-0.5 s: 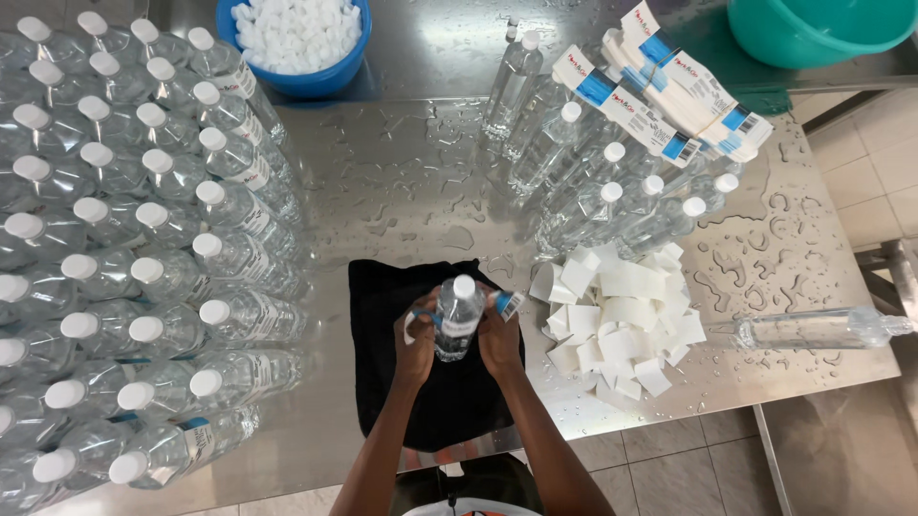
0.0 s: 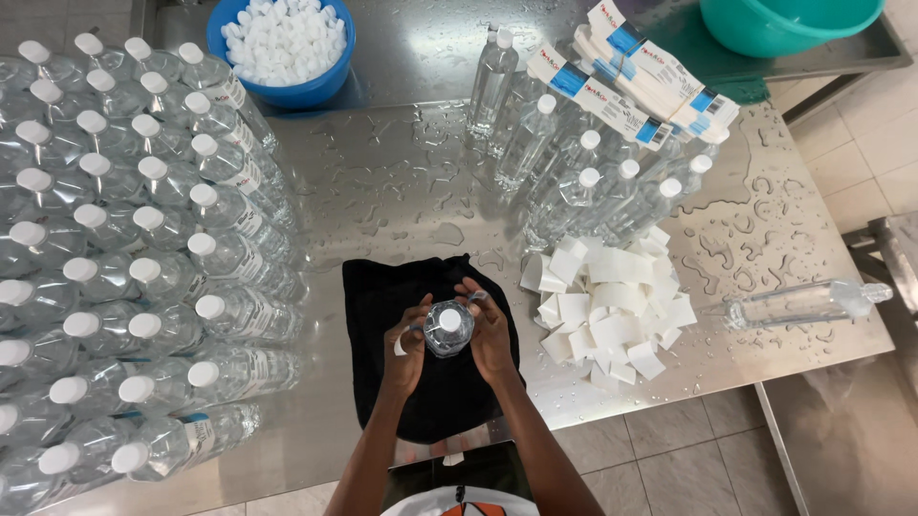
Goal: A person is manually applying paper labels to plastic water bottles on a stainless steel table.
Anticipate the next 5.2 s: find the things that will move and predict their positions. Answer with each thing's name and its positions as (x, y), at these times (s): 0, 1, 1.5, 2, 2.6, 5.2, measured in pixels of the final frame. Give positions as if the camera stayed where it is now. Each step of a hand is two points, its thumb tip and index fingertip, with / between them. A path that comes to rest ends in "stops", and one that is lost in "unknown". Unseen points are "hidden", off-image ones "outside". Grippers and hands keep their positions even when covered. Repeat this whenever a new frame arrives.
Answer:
left hand: (422, 330)/(430, 312) (464, 363)/(426, 337) (468, 360)/(423, 338) (473, 362)/(428, 339) (436, 351)/(421, 314) (503, 324)/(502, 288)
right hand: (472, 303)/(468, 281) (493, 315)/(473, 288) (483, 303)/(439, 282) (494, 284)/(440, 277) (427, 360)/(454, 308) (553, 361)/(517, 346)

